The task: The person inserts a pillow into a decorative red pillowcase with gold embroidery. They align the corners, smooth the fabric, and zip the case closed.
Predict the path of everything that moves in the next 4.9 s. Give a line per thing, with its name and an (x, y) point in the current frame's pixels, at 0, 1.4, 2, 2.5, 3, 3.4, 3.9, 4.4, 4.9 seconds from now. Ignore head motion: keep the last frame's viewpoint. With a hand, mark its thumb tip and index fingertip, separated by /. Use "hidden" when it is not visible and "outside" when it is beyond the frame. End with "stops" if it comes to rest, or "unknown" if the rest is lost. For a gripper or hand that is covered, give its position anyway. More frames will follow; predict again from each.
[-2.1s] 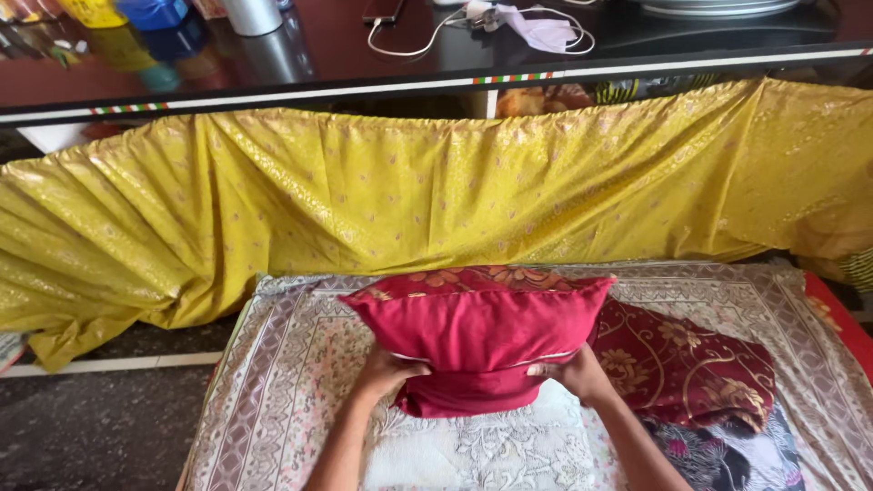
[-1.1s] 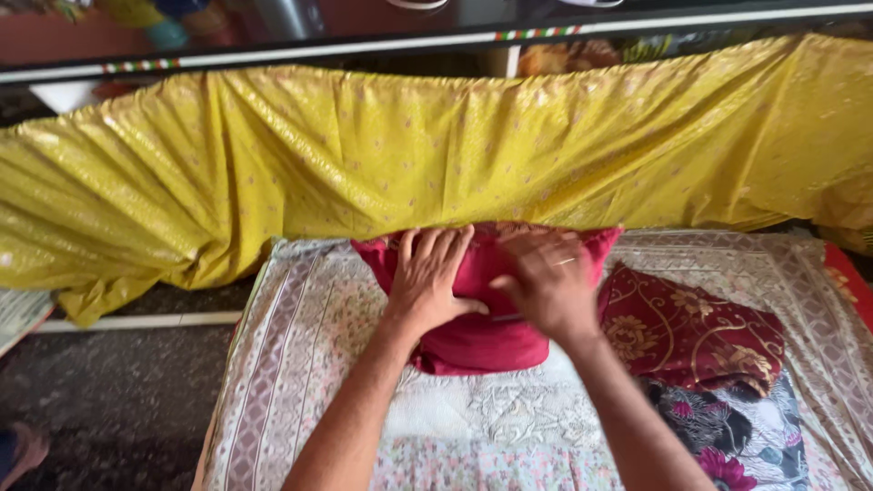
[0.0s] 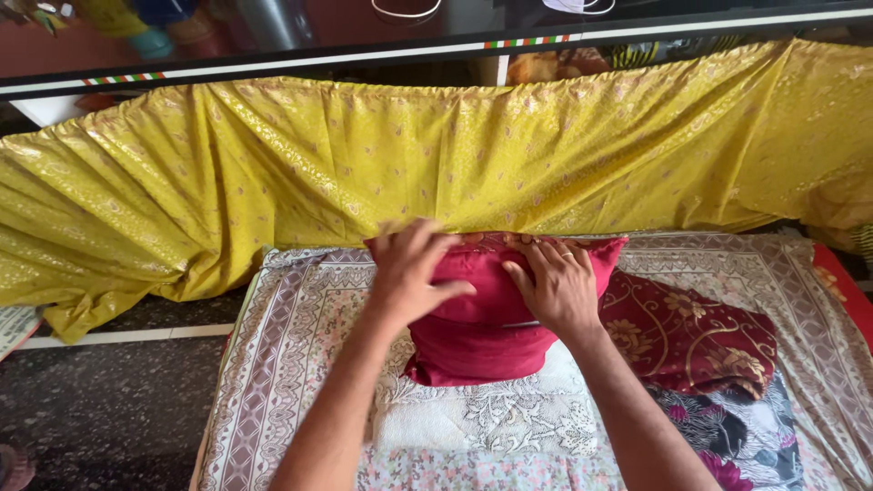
pillow in red case with gold embroidery: (484, 308) (479, 316) (485, 309) (494, 306) (475, 299) (483, 301) (507, 336) (500, 334) (492, 331)
left hand: (469, 289)/(449, 230) (455, 276)/(439, 255) (449, 255)/(443, 244) (477, 251)/(464, 236) (451, 307)/(430, 237) (400, 313)/(379, 275) (424, 360)/(427, 312) (411, 330)/(430, 299) (442, 364)/(433, 288)
right hand: (508, 263)/(524, 242) (500, 262)/(515, 256) (556, 251)/(567, 240) (569, 260)/(575, 253) (517, 337)/(541, 304) (532, 297)/(519, 266) (456, 350)/(453, 308) (496, 370)/(491, 294) (511, 353)/(515, 288)

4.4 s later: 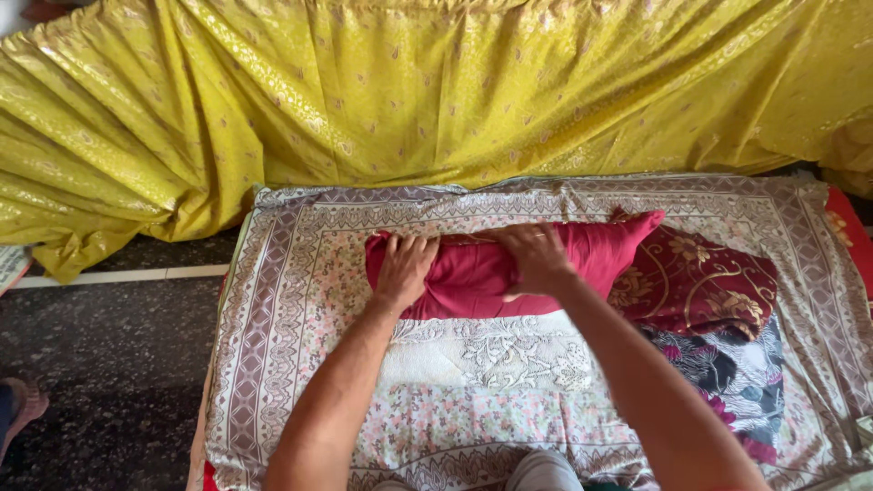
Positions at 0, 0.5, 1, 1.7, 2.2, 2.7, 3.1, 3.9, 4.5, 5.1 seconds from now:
pillow in red case with gold embroidery: (505, 270) (497, 268) (492, 264) stops
left hand: (413, 266)/(433, 233) (444, 300)/(437, 223) (442, 289)/(426, 220) stops
right hand: (500, 305)/(497, 230) (515, 290)/(522, 224) (492, 270)/(507, 224) (473, 259)/(490, 223) (529, 243)/(557, 217) (517, 252)/(536, 220) (491, 256)/(520, 221) (483, 253)/(511, 217) (525, 243)/(551, 207) (471, 264)/(481, 225)

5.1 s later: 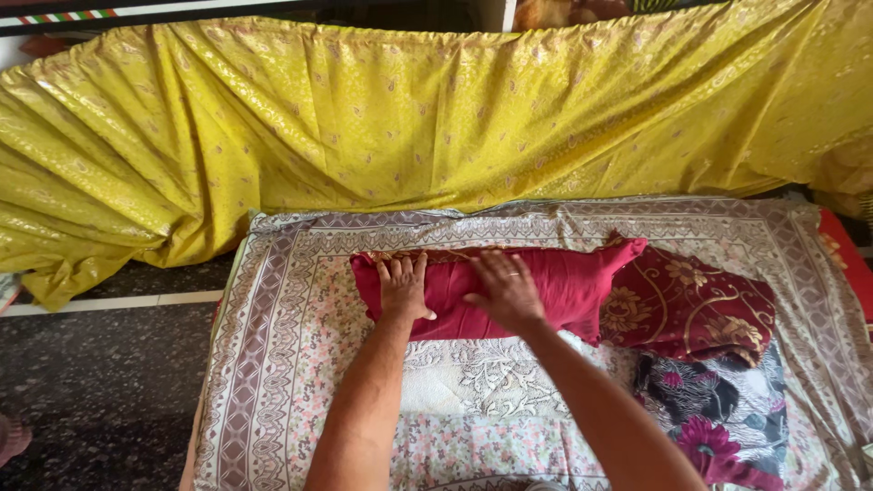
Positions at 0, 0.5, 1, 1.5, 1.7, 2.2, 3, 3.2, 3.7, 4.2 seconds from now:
pillow in red case with gold embroidery: (484, 293) (486, 295) (475, 293) (500, 248) (535, 242) (505, 267) (491, 260) (488, 259) (489, 267) (452, 283)
left hand: (433, 322)/(420, 250) (434, 324)/(421, 251) (412, 313)/(402, 258) (406, 294)/(391, 263) (442, 311)/(424, 273) (449, 323)/(409, 249) (393, 246)/(402, 237) (394, 252)/(398, 238) (406, 277)/(403, 256) (511, 286)/(490, 176)
right hand: (467, 295)/(476, 256) (564, 266)/(589, 241) (557, 308)/(596, 258) (561, 222)/(579, 187) (497, 221)/(513, 192) (442, 311)/(429, 233) (577, 261)/(579, 258) (594, 256)/(591, 258) (583, 251)/(586, 254) (567, 258)/(560, 262)

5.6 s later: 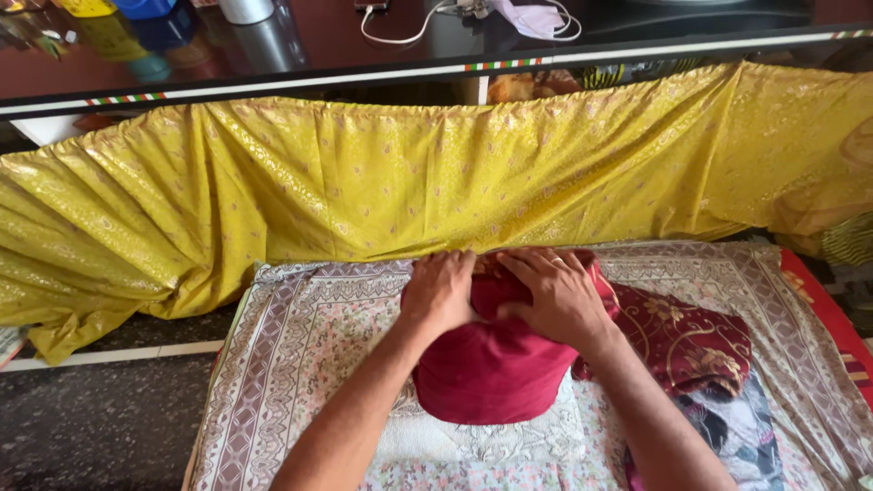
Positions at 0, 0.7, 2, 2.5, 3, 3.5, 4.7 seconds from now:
pillow in red case with gold embroidery: (498, 334) (522, 326) (488, 338) (497, 353) (523, 350) (483, 289) (489, 309)
left hand: (481, 312)/(469, 251) (474, 367)/(442, 280) (486, 332)/(491, 301) (426, 370)/(427, 293) (427, 335)/(424, 303) (434, 250)/(356, 189) (435, 300)/(417, 279)
right hand: (498, 325)/(501, 251) (563, 288)/(554, 261) (491, 349)/(501, 274) (516, 349)/(522, 324) (471, 372)/(474, 297) (534, 291)/(547, 264) (467, 334)/(452, 325)

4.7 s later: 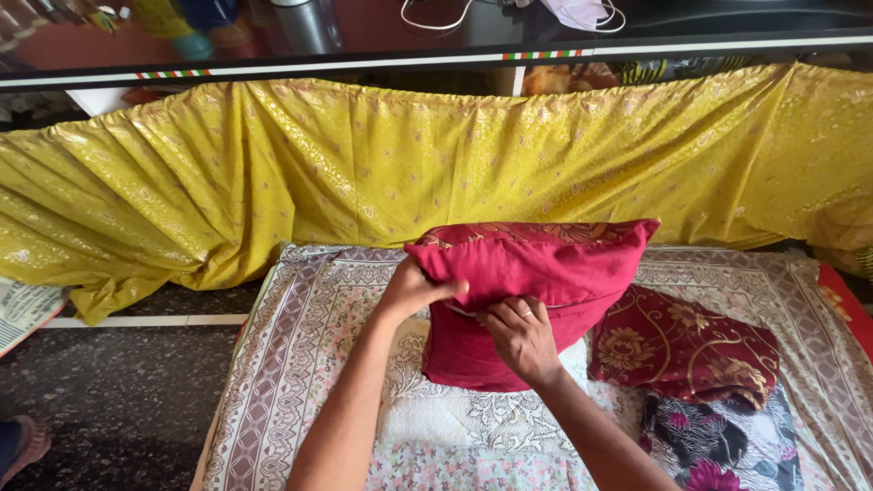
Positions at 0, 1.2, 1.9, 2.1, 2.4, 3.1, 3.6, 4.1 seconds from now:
left hand: (465, 287)/(448, 265) (439, 288)/(431, 290) (430, 303)/(434, 290) (430, 299)/(434, 288) (430, 299)/(435, 291) (436, 296)/(439, 285) (431, 276)/(432, 271) (438, 269)/(437, 266)
right hand: (495, 322)/(481, 313) (484, 331)/(471, 316) (493, 324)/(476, 319) (475, 323)/(463, 309) (447, 312)/(438, 294) (440, 294)/(450, 288) (456, 286)/(456, 288) (455, 280)/(460, 279)

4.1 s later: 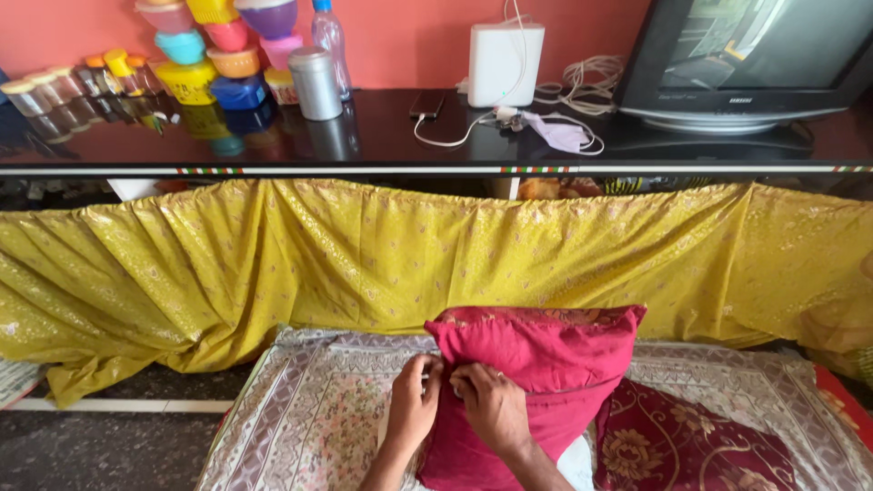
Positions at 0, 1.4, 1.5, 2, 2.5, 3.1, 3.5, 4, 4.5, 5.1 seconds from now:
left hand: (439, 366)/(438, 363) (432, 374)/(430, 378) (431, 376)/(428, 382) (437, 382)/(438, 390) (460, 388)/(458, 409) (451, 392)/(458, 409) (451, 391)/(461, 408) (446, 390)/(454, 416) (482, 429)/(473, 412) (482, 431)/(476, 414)
right hand: (456, 378)/(460, 377) (484, 405)/(472, 398) (485, 407)/(473, 401) (486, 408)/(483, 406) (471, 413)/(475, 402) (477, 412)/(482, 408) (490, 412)/(492, 411) (505, 411)/(505, 407) (512, 417)/(514, 412) (513, 421)/(515, 413)

